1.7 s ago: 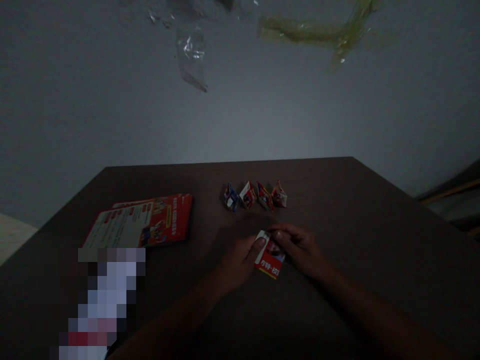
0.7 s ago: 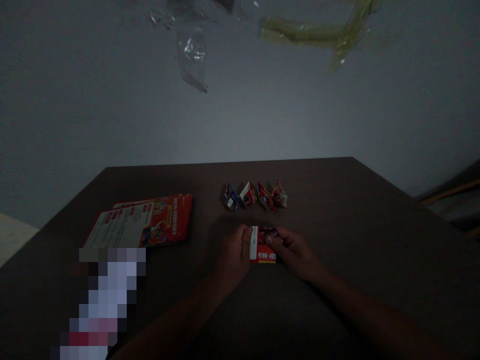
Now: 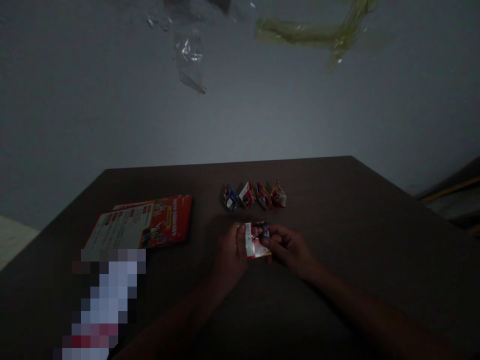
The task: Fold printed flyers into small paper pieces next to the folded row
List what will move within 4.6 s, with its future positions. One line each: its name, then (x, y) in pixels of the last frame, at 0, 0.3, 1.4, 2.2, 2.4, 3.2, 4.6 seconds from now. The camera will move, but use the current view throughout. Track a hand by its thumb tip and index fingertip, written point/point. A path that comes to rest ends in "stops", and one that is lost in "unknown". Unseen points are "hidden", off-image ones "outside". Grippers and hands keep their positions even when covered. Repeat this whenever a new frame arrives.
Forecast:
left hand: (245, 228)/(249, 242) (257, 234)/(256, 239) (262, 241)/(257, 250) (256, 234)/(255, 240) (255, 232)/(254, 238) (257, 232)/(257, 240) (267, 245)/(267, 249)
right hand: (262, 242)/(258, 238) (263, 244)/(262, 244) (270, 234)/(265, 238) (264, 240)/(263, 243) (263, 239)/(261, 241) (266, 237)/(267, 245) (268, 240)/(269, 252)

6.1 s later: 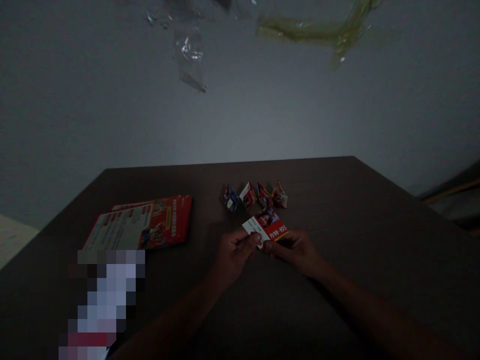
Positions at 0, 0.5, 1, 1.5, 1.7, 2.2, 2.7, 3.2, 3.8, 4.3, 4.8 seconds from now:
red and white folded flyer: (265, 229) (267, 229) (267, 224) (263, 237) (262, 237) (264, 234) (262, 243) (266, 241) (267, 245) (261, 245) (261, 245)
left hand: (260, 235)/(261, 248) (258, 234)/(257, 250) (256, 234)/(260, 246) (255, 230)/(259, 234) (254, 231)/(257, 233) (256, 236)/(258, 234) (258, 233)/(258, 224) (275, 263)/(269, 231) (264, 254)/(273, 245) (264, 260)/(268, 254) (260, 255)/(260, 251)
right hand: (265, 245)/(266, 253) (266, 246)/(269, 256) (275, 237)/(278, 246) (269, 247)/(272, 259) (267, 246)/(270, 255) (271, 241)/(266, 243) (274, 235)/(270, 224) (278, 230)/(275, 229) (274, 233)/(271, 234) (273, 264)/(266, 252) (271, 254)/(264, 253)

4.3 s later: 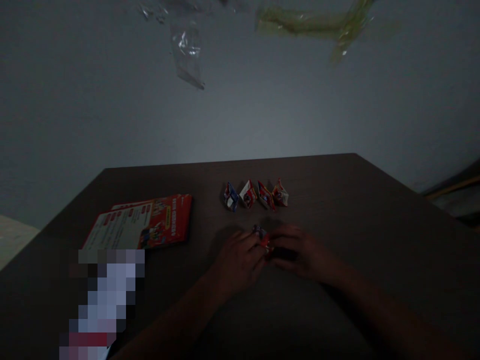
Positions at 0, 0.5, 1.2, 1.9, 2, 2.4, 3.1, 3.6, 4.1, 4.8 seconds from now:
red and white folded flyer: (262, 243) (261, 243) (262, 243) (263, 245) (263, 245) (263, 245) (262, 247) (263, 251) stops
left hand: (265, 259)/(269, 253) (260, 254)/(260, 249) (251, 251)/(250, 252) (253, 246)/(254, 246) (252, 246)/(253, 246) (251, 243)/(250, 246) (250, 242)/(247, 244) (249, 244)/(246, 247) (248, 245)/(247, 247) (255, 241)/(248, 245)
right hand: (273, 263)/(266, 251) (272, 252)/(264, 252) (275, 249)/(271, 252) (275, 244)/(269, 242) (274, 244)/(268, 240) (274, 240)/(270, 240) (271, 239)/(267, 236) (272, 243)/(262, 236) (272, 246)/(261, 238) (272, 242)/(266, 241)

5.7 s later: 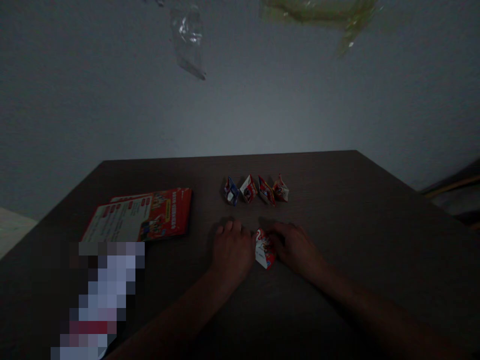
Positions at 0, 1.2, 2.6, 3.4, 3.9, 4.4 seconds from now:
right hand: (272, 235)/(266, 236) (270, 243)/(259, 234) (266, 242)/(259, 233) stops

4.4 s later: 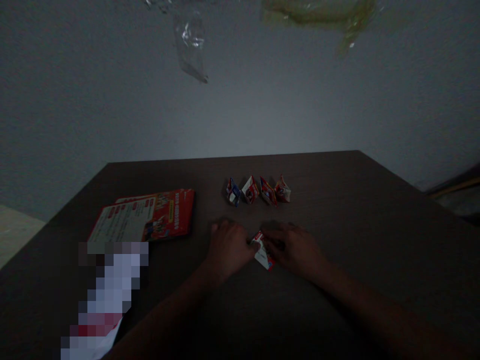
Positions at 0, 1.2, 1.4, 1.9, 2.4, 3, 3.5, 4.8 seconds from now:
left hand: (256, 242)/(247, 247) (246, 245)/(239, 251) (244, 243)/(238, 250) (261, 247)/(264, 241) stops

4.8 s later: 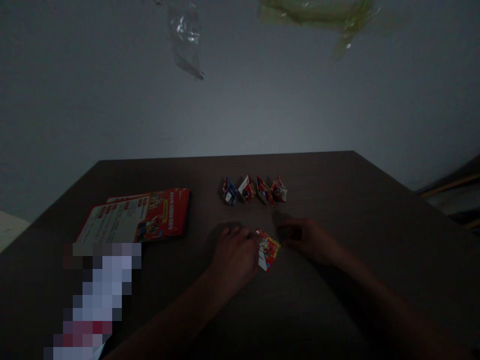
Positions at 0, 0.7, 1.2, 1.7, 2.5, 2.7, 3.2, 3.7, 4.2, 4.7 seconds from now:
red and white folded flyer: (264, 249) (265, 248) (265, 249) (265, 247) (265, 235) (266, 235) (258, 234) (264, 239) (263, 241) (261, 237)
left hand: (257, 248)/(262, 240) (272, 252)/(264, 241) (256, 256)/(265, 238) (250, 253)/(263, 241) (262, 240)/(267, 236) (262, 239)/(269, 236) (263, 236)/(262, 241) (268, 244)/(264, 251) (265, 237)/(264, 241) (263, 234)/(263, 240)
right hand: (286, 242)/(277, 229) (284, 242)/(276, 229) (282, 240)/(269, 239) (270, 243)/(265, 242) (272, 237)/(270, 230) (270, 240)/(268, 224) (274, 235)/(280, 224) (278, 231)/(289, 222) (275, 233)/(280, 213) (274, 235)/(277, 213)

